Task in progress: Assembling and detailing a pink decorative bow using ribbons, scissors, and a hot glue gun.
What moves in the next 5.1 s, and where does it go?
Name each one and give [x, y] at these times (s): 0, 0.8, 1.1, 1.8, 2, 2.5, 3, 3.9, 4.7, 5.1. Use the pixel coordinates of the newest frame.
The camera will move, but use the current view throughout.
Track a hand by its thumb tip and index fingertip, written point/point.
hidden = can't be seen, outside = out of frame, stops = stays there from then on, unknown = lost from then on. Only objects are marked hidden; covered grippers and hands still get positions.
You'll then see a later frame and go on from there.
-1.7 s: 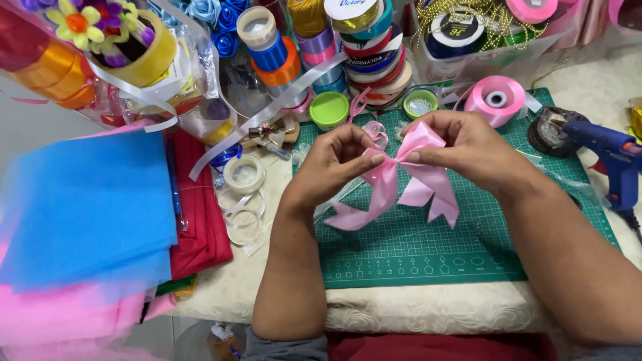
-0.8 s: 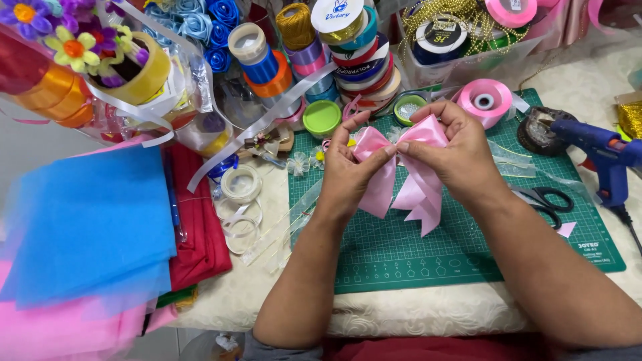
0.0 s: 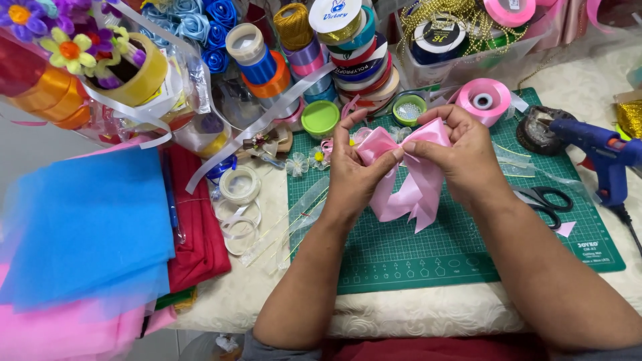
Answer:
large pink satin bow: [403, 160] [408, 172] [409, 172] [381, 149] [343, 186] [353, 152] [390, 148] [395, 149] stops
blue hot glue gun: [600, 150] [600, 150] [600, 150] [600, 150] [603, 150] outside [498, 192] [468, 185] stops
left hand: [402, 158]/[367, 116] [404, 168]/[368, 118] [414, 168]/[377, 119] [377, 143]/[360, 110] [330, 176]/[333, 150] [336, 150]/[338, 132] [381, 143]/[381, 132] [388, 147]/[377, 129] stops
right hand: [402, 147]/[418, 120] [400, 166]/[406, 117] [412, 150]/[418, 128] [621, 195]/outside [578, 171]/[590, 162] outside/[634, 148] [481, 204]/[466, 199] [455, 200]/[458, 226] [454, 202]/[461, 205] [452, 202]/[463, 180]

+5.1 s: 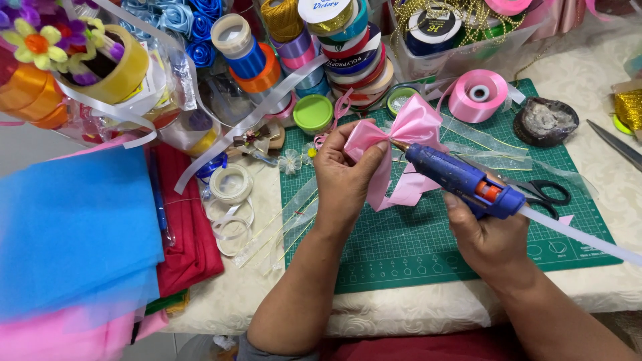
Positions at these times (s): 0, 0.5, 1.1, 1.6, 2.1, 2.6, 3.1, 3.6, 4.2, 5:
large pink satin bow: [392, 143] [391, 143] [300, 127] [228, 143] [229, 145] [181, 141] [201, 137] [214, 131] [296, 125] [274, 188]
blue hot glue gun: [465, 183] [464, 181] [629, 124] [609, 134] stops
small pink and gold bow with yellow flower center: [345, 141] [345, 141] [345, 141] [345, 141] [345, 141] [345, 141] [339, 142] [373, 125] [432, 132] [493, 63]
left hand: [385, 143]/[373, 124] [384, 143]/[371, 123] [280, 128]/[270, 107] [199, 149]/[202, 126] [207, 147]/[211, 128] [156, 156]/[166, 144] [178, 144]/[180, 136] [188, 138]/[185, 116] [275, 123]/[265, 107] [243, 187]/[243, 146]
right hand: [451, 198]/[462, 175] [452, 196]/[459, 180] [612, 133]/[606, 147] [594, 157]/[616, 148] [401, 180]/[383, 142] [447, 168]/[444, 153] [358, 142]/[353, 122] [393, 131]/[387, 91] [445, 131]/[450, 115] [520, 71]/[537, 60]

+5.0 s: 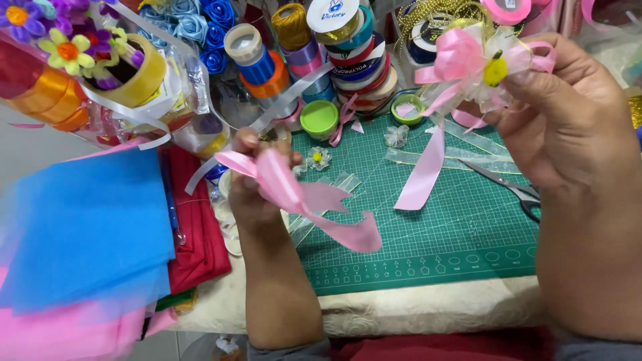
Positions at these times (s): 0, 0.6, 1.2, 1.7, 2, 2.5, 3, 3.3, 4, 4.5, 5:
large pink satin bow: [283, 186] [397, 225] [386, 159] [404, 203] [415, 223] [424, 233] [412, 207] [420, 225] [411, 198] [392, 155] [397, 150]
small pink and gold bow with yellow flower center: [488, 68] [449, 91] [640, 60] [561, 78] [490, 92] [453, 93] [510, 61] [458, 84] [460, 129] [461, 153] [420, 205]
left hand: [254, 183]/[255, 145] [370, 212]/[375, 194] [372, 151]/[363, 141] [380, 195]/[376, 179] [388, 219]/[391, 203] [405, 222]/[411, 203] [399, 201]/[404, 180] [401, 223]/[405, 206] [404, 192]/[406, 179] [384, 151]/[374, 139] [394, 154]/[382, 143]
right hand: [514, 76]/[530, 66] [472, 99]/[443, 75] outside/[624, 17] [588, 82]/[520, 83] [508, 101]/[453, 120] [471, 115]/[415, 135] [539, 48]/[482, 51] [475, 93]/[414, 126] unknown

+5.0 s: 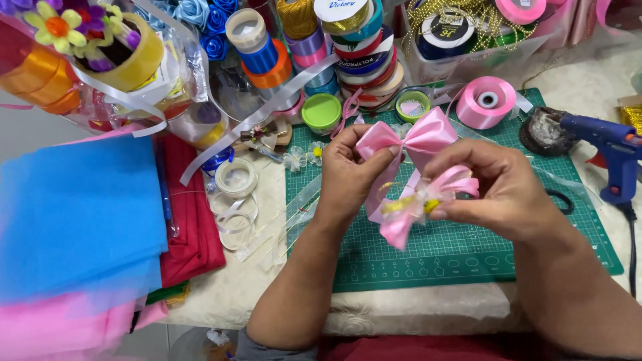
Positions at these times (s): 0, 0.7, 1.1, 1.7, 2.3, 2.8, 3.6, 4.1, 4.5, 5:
large pink satin bow: [403, 146] [428, 157] [413, 142] [367, 115] [424, 154] [427, 165] [421, 163] [402, 181] stops
small pink and gold bow with yellow flower center: [426, 205] [422, 194] [425, 198] [412, 205] [418, 199] [425, 194] [420, 178] [411, 164] [410, 158] [404, 153]
left hand: [400, 150]/[388, 139] [415, 188]/[403, 163] [395, 156]/[383, 147] [353, 132]/[342, 126] [408, 176]/[398, 164] [414, 190]/[408, 172] [410, 171]/[408, 157] [394, 156]/[401, 149] [394, 155]/[404, 150] [385, 146]/[398, 141]
right hand: [432, 215]/[432, 176] [441, 199]/[446, 195] [444, 215]/[446, 211] [428, 218]/[427, 214] [435, 211]/[433, 203] [440, 198]/[442, 190] [432, 173]/[443, 163] [413, 169]/[418, 153] [417, 158]/[427, 153] [412, 156]/[417, 153]

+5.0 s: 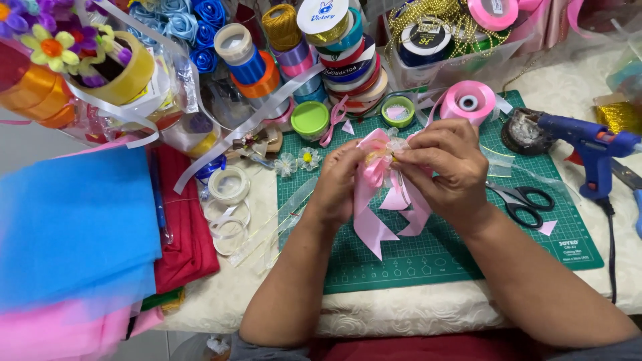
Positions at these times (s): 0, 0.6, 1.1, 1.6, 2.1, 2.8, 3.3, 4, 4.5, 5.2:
large pink satin bow: [386, 178] [398, 172] [401, 168] [399, 169] [398, 172] [372, 151] [369, 145] [393, 177] [395, 177] [402, 174]
small pink and gold bow with yellow flower center: [387, 156] [399, 158] [400, 155] [397, 154] [396, 156] [369, 134] [366, 134] [392, 165] [396, 162] [405, 155]
left hand: [370, 150]/[383, 145] [396, 164]/[385, 149] [398, 162]/[389, 140] [397, 159]/[386, 132] [395, 165]/[384, 130] [365, 140]/[359, 130] [368, 141]/[354, 128] [392, 179]/[380, 136] [375, 147]/[377, 151] [382, 156]/[379, 151]
right hand: [393, 158]/[397, 155] [403, 173]/[413, 106] [400, 166]/[417, 126] [396, 162]/[416, 135] [394, 164]/[416, 136] [361, 185]/[380, 175] [382, 168]/[389, 177] [395, 176]/[418, 116] [396, 171]/[404, 158] [405, 166]/[409, 147]

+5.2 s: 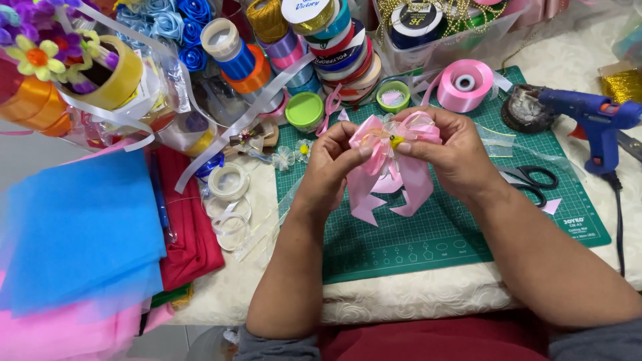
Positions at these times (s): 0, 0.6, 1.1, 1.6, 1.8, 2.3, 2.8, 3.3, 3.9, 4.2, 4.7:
large pink satin bow: [393, 160] [389, 161] [388, 157] [384, 160] [378, 159] [374, 156] [383, 157] [390, 155] [394, 150] [397, 150] [386, 152]
small pink and gold bow with yellow flower center: [395, 141] [391, 145] [392, 139] [385, 141] [376, 140] [372, 138] [384, 138] [390, 137] [392, 133] [395, 131] [384, 137]
left hand: [371, 143]/[369, 139] [362, 131]/[369, 138] [381, 148]/[370, 126] [394, 155]/[373, 131] [383, 150]/[364, 126] [378, 147]/[353, 114] [378, 140]/[367, 120] [360, 128]/[371, 124] [368, 130]/[382, 136] [378, 133]/[384, 135] [381, 142]/[368, 130]
right hand: [396, 152]/[400, 132] [394, 150]/[403, 143] [398, 138]/[408, 126] [392, 143]/[400, 119] [407, 128]/[409, 111] [410, 128]/[408, 116] [399, 133]/[412, 108] [395, 138]/[397, 127] [397, 134]/[403, 135] [397, 131]/[404, 132] [413, 138]/[429, 74]

